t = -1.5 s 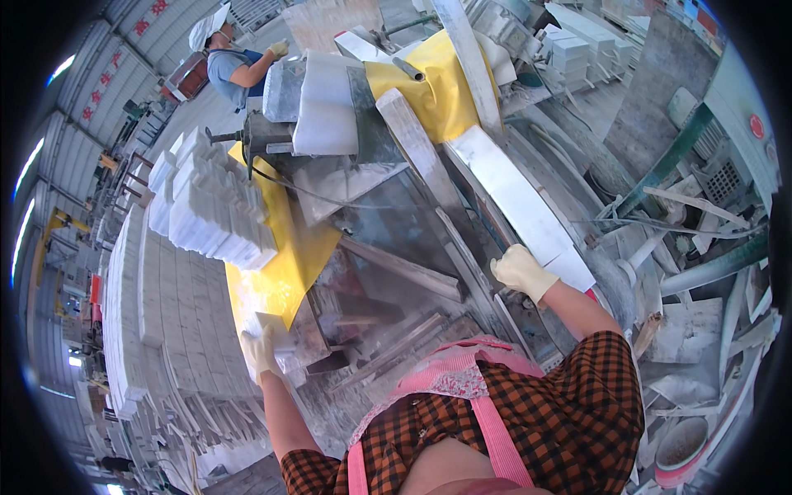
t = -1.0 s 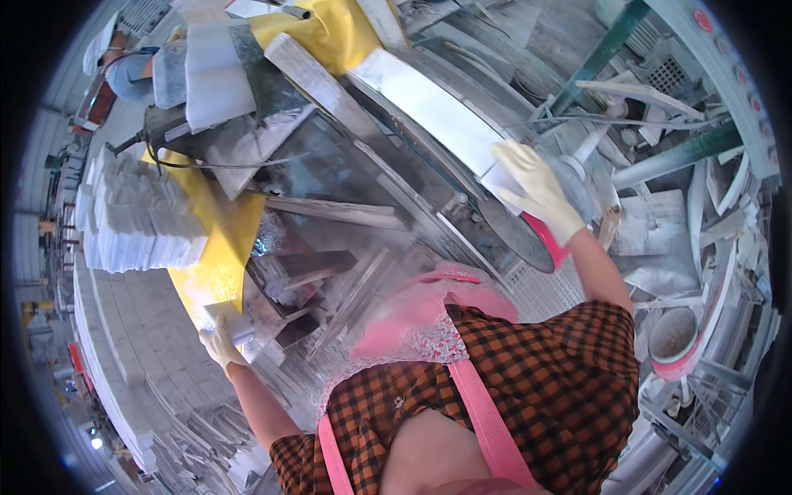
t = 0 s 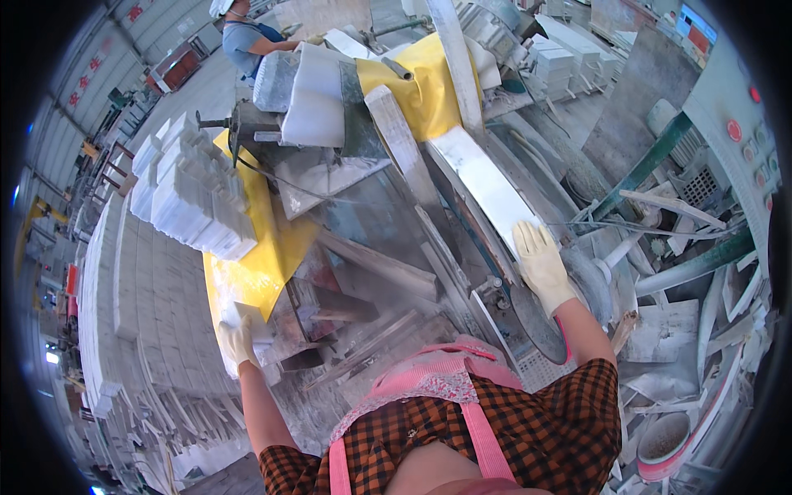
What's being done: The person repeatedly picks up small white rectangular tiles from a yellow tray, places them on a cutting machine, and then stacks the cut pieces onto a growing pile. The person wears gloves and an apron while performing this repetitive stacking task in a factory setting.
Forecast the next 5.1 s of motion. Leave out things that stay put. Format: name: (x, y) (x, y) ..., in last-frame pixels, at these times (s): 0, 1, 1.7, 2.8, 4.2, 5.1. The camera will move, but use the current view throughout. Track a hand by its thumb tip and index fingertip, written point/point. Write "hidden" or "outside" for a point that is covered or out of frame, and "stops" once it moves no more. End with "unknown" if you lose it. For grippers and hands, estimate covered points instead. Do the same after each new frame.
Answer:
stack of small white tiles: (247, 324) (247, 324) (247, 324) (247, 324) (247, 324) (264, 319)
small bunch of white tiles: (528, 239) (263, 307) hidden hidden hidden hidden
small bunch of white tiles: hidden hidden (517, 219) (490, 196) (269, 302) hidden
left hand: (244, 317)/(226, 322) (244, 314)/(231, 317) (248, 314)/(225, 313) (244, 318)/(221, 320) (264, 305)/(237, 311) (272, 311)/(245, 320)
right hand: (521, 259)/(518, 226) (249, 318)/(256, 298) (480, 225)/(474, 216) (489, 212)/(479, 186) (258, 314)/(265, 295) (293, 329)/(288, 310)

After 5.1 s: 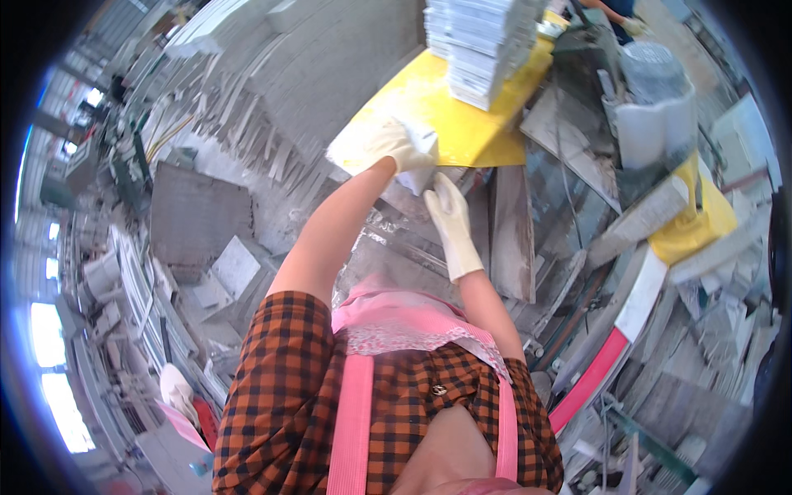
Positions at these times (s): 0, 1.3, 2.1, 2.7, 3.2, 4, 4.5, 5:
stack of small white tiles: (417, 158) (385, 144) (399, 149) (360, 99) (288, 40) (281, 29) (273, 34) (272, 34)
left hand: (433, 166)/(400, 137) (388, 132)/(386, 135) (387, 134)/(387, 137) (324, 113)/(350, 70) (262, 41)/(289, 19) (271, 38)/(286, 11) (223, 79)/(234, 64) (277, 50)/(264, 53)
right hand: (425, 194)/(437, 175) (398, 124)/(408, 112) (440, 140)/(435, 136) (360, 135)/(367, 131) (276, 55)/(302, 39) (278, 20)/(295, 15) (281, 11)/(299, 15) (290, 17)/(317, 19)

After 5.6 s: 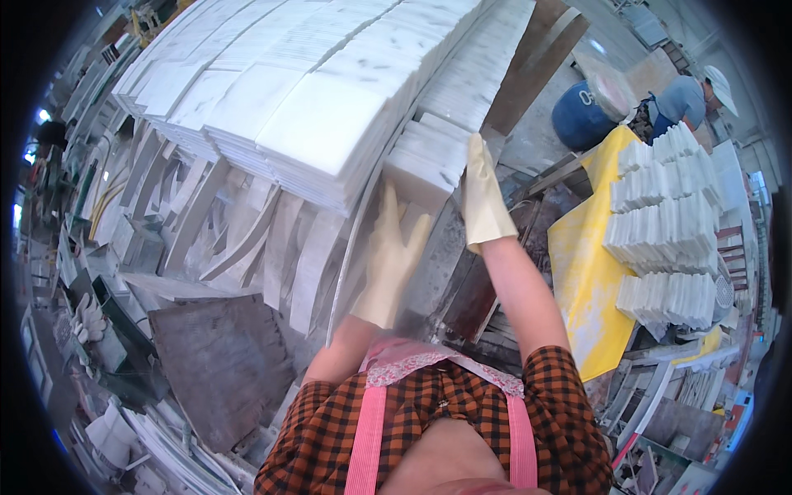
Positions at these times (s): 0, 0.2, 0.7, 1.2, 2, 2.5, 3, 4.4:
left hand: (427, 220)/(386, 187) (439, 212)/(398, 180) (419, 227)/(400, 197) (401, 237)/(395, 209) (400, 237)/(401, 221) (401, 240)/(405, 222) (399, 240)/(404, 224) (398, 248)/(401, 226)
right hand: (477, 131)/(456, 131) (468, 127)/(467, 131) (478, 127)/(457, 132) (436, 153)/(491, 129) (492, 133)/(488, 130) (410, 137)/(415, 119) (411, 142)/(416, 121) (467, 138)/(458, 129)

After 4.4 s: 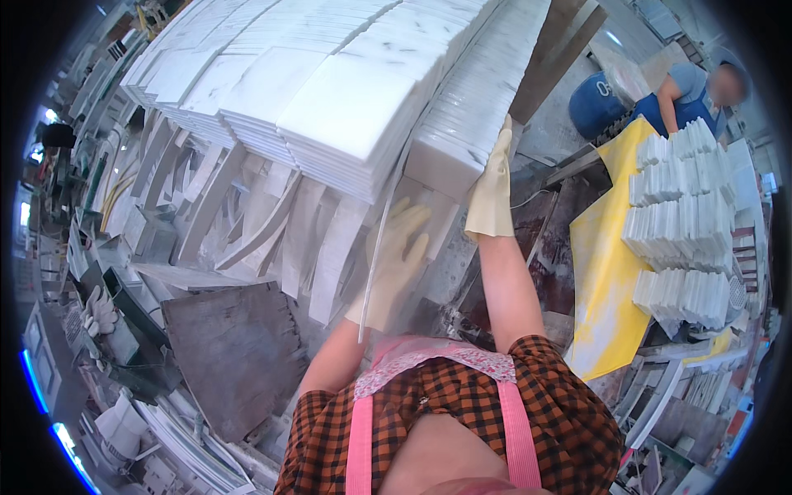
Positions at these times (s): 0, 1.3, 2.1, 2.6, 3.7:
left hand: (421, 236)/(424, 214) (420, 250)/(426, 230) (609, 403)/(596, 406) (613, 419)/(599, 422) (637, 415)/(631, 413)
right hand: (490, 126)/(480, 117) (524, 109)/(526, 93) (611, 439)/(611, 429) (589, 468)/(591, 458) (632, 450)/(640, 445)

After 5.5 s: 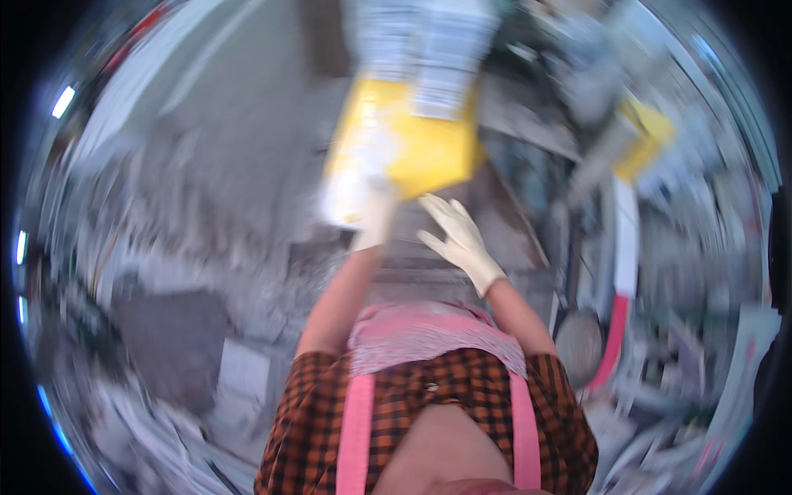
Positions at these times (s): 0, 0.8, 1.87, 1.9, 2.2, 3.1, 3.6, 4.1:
stack of small white tiles: hidden (361, 180) (380, 192) (380, 192) (379, 179) (394, 181) stops
small bunch of white tiles: hidden (619, 271) (563, 205) (544, 199) (416, 170) hidden hidden hidden
left hand: (392, 177)/(365, 173) (358, 178)/(354, 167) (393, 183)/(381, 189) (393, 182)/(382, 189) (393, 168)/(384, 180) (405, 181)/(389, 167) (400, 177)/(369, 165) (375, 184)/(346, 171)
right hand: (427, 223)/(427, 200) (613, 283)/(624, 268) (582, 203)/(578, 198) (562, 194)/(558, 188) (418, 165)/(418, 158) (579, 230)/(570, 223) (623, 236)/(624, 232) (603, 182)/(619, 191)

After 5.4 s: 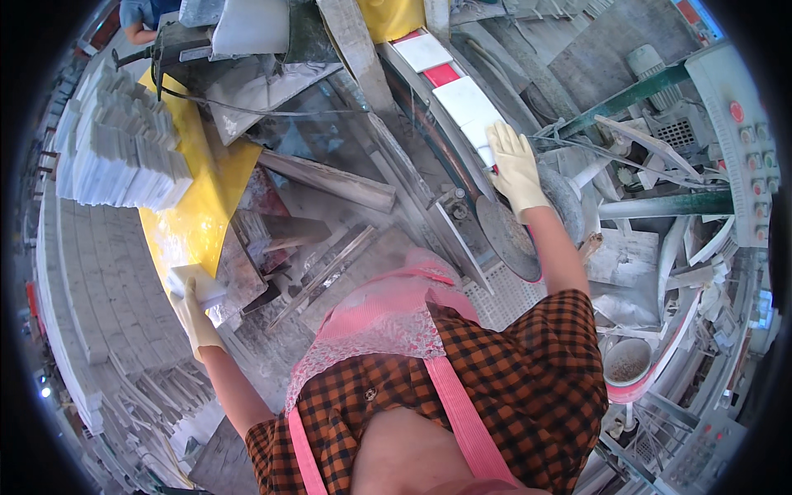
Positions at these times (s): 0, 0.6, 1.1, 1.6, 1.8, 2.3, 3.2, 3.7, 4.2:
small bunch of white tiles: (476, 124) (468, 107) (450, 88) (205, 257) (197, 274) hidden hidden hidden hidden
white square tile: (422, 52) (422, 52) (422, 52) (422, 52) (422, 52) (422, 52) (422, 52) (440, 76) (440, 80)
right hand: (493, 168)/(493, 127) (472, 130)/(466, 100) (439, 96)/(451, 91) (195, 270)/(195, 250) (191, 295)/(187, 262) (231, 294)/(201, 268) (395, 74)/(407, 62) (452, 92)/(449, 64) (454, 103)/(426, 60)

